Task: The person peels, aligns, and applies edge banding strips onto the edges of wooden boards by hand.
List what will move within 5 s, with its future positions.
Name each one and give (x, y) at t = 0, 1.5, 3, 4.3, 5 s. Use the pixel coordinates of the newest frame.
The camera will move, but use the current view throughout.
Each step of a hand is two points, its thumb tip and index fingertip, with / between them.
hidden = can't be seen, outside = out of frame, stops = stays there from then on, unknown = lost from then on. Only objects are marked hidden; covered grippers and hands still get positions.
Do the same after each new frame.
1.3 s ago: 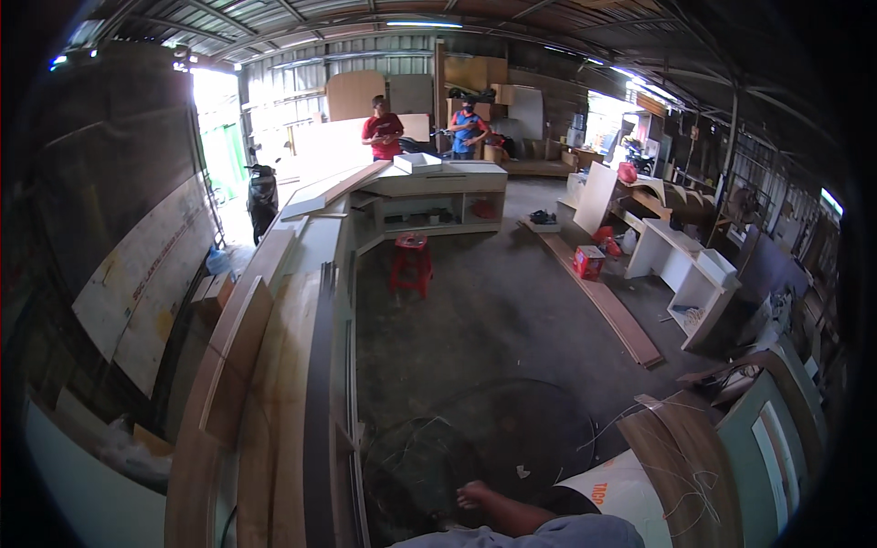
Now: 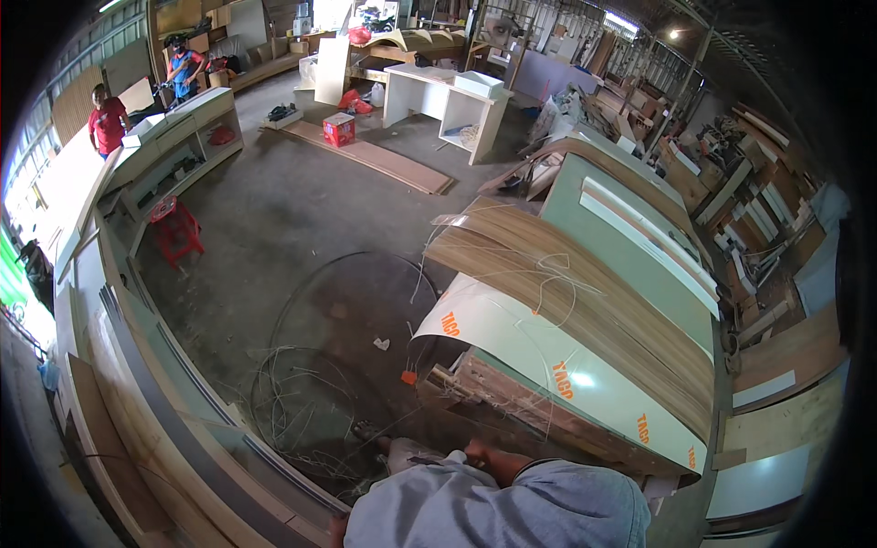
long dark edge banding strip: (281, 352) (261, 370) (242, 341) (235, 280) (222, 395)
left hand: (351, 507)/(350, 512) (357, 503)/(349, 510) (276, 385)/(275, 384) outside outside
right hand: (470, 453)/(470, 451) (410, 431)/(408, 428) (268, 363)/(268, 363) (201, 200)/(196, 205) (184, 354)/(181, 359)

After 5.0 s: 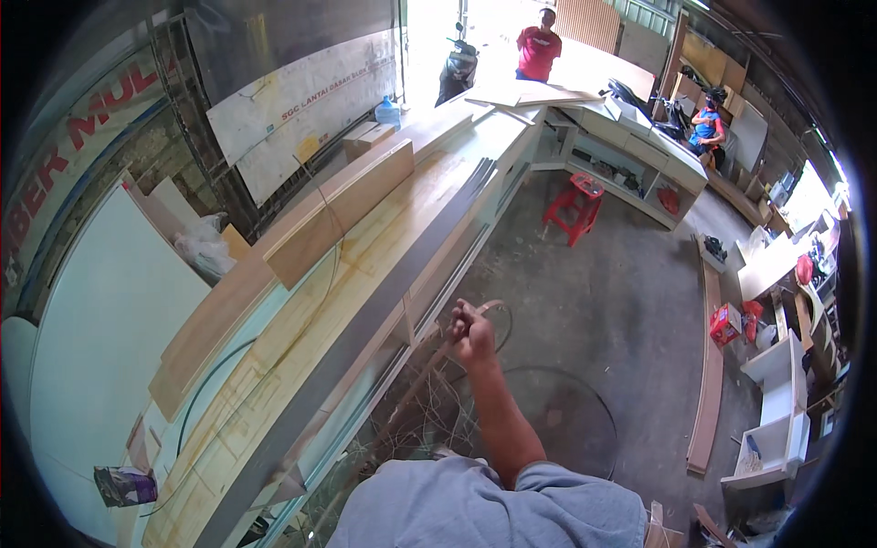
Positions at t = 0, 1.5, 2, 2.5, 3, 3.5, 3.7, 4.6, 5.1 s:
long dark edge banding strip: (438, 356) (539, 330) (436, 295) (350, 317) (341, 340) (313, 377) (347, 328) (311, 391) (292, 402)
left hand: outside (269, 512)/(267, 510) (231, 532)/(240, 546) (199, 519)/(201, 527) (200, 495)/(206, 504) (221, 489)/(226, 498) (225, 492)/(230, 499) (242, 476)/(241, 484) (248, 476)/(245, 485)
right hand: (469, 302)/(462, 298) (610, 238)/(608, 240) (465, 228)/(468, 231) (372, 283)/(381, 287) (364, 308)/(383, 307) (321, 374)/(317, 355) (415, 366)/(437, 350) (615, 493)/(629, 494) (294, 416)/(284, 400)

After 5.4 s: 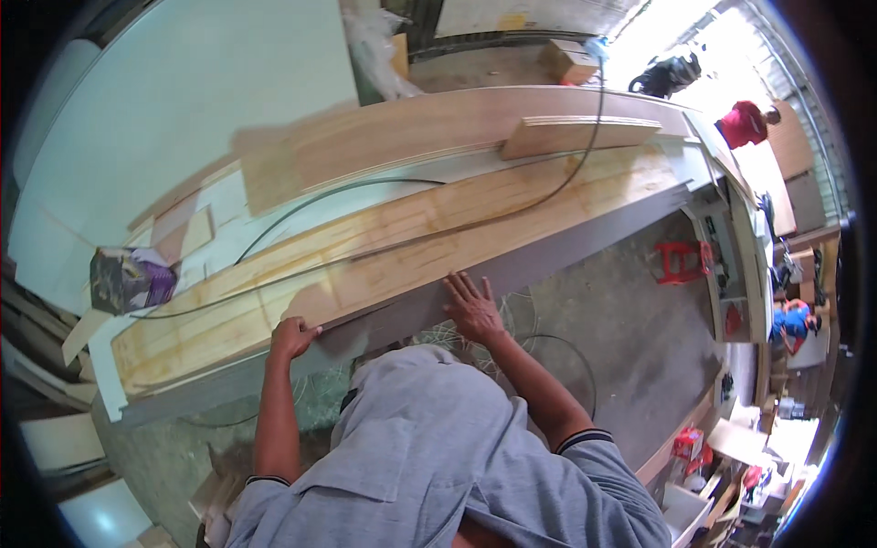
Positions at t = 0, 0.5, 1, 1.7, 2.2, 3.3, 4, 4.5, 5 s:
long dark edge banding strip: (432, 284) (440, 278) (539, 243) hidden hidden hidden hidden hidden hidden
left hand: (319, 329)/(302, 333) (297, 339)/(284, 333) (319, 333)/(302, 319) (451, 283)/(447, 256) (505, 326)/(509, 305) (461, 314)/(454, 274) (456, 317)/(452, 279) (449, 308)/(446, 272) (491, 351)/(499, 325)
right hand: (447, 306)/(448, 279) (453, 297)/(458, 271) (543, 271)/(566, 257) (549, 526)/(545, 538) outside (519, 482)/(514, 482) (472, 466)/(469, 463) (494, 456)/(490, 453) (459, 463)/(459, 464)

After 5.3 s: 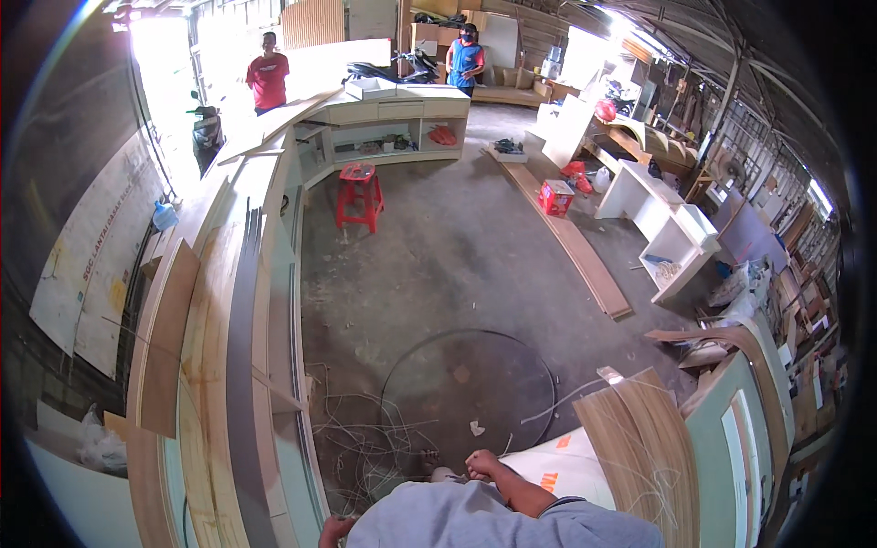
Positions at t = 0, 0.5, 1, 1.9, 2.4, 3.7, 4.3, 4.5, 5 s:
long dark edge banding strip: (510, 337) (510, 337) (510, 337) (510, 337) (510, 337) (510, 337) (510, 337) (486, 326) (483, 327)
left hand: (349, 511)/(346, 515) (67, 388)/(63, 383) (86, 357)/(88, 361) (319, 509)/(313, 501) (371, 424)/(368, 429) (370, 500)/(337, 501) (368, 497)/(339, 495) (364, 487)/(336, 486) (353, 482)/(327, 480)
right hand: (466, 461)/(467, 464) (492, 411)/(491, 414) (479, 448)/(483, 451) (612, 433)/(623, 432) (596, 426)/(607, 427) (388, 435)/(391, 429) (393, 430)/(395, 429) (395, 420)/(400, 422) (385, 415)/(390, 416)

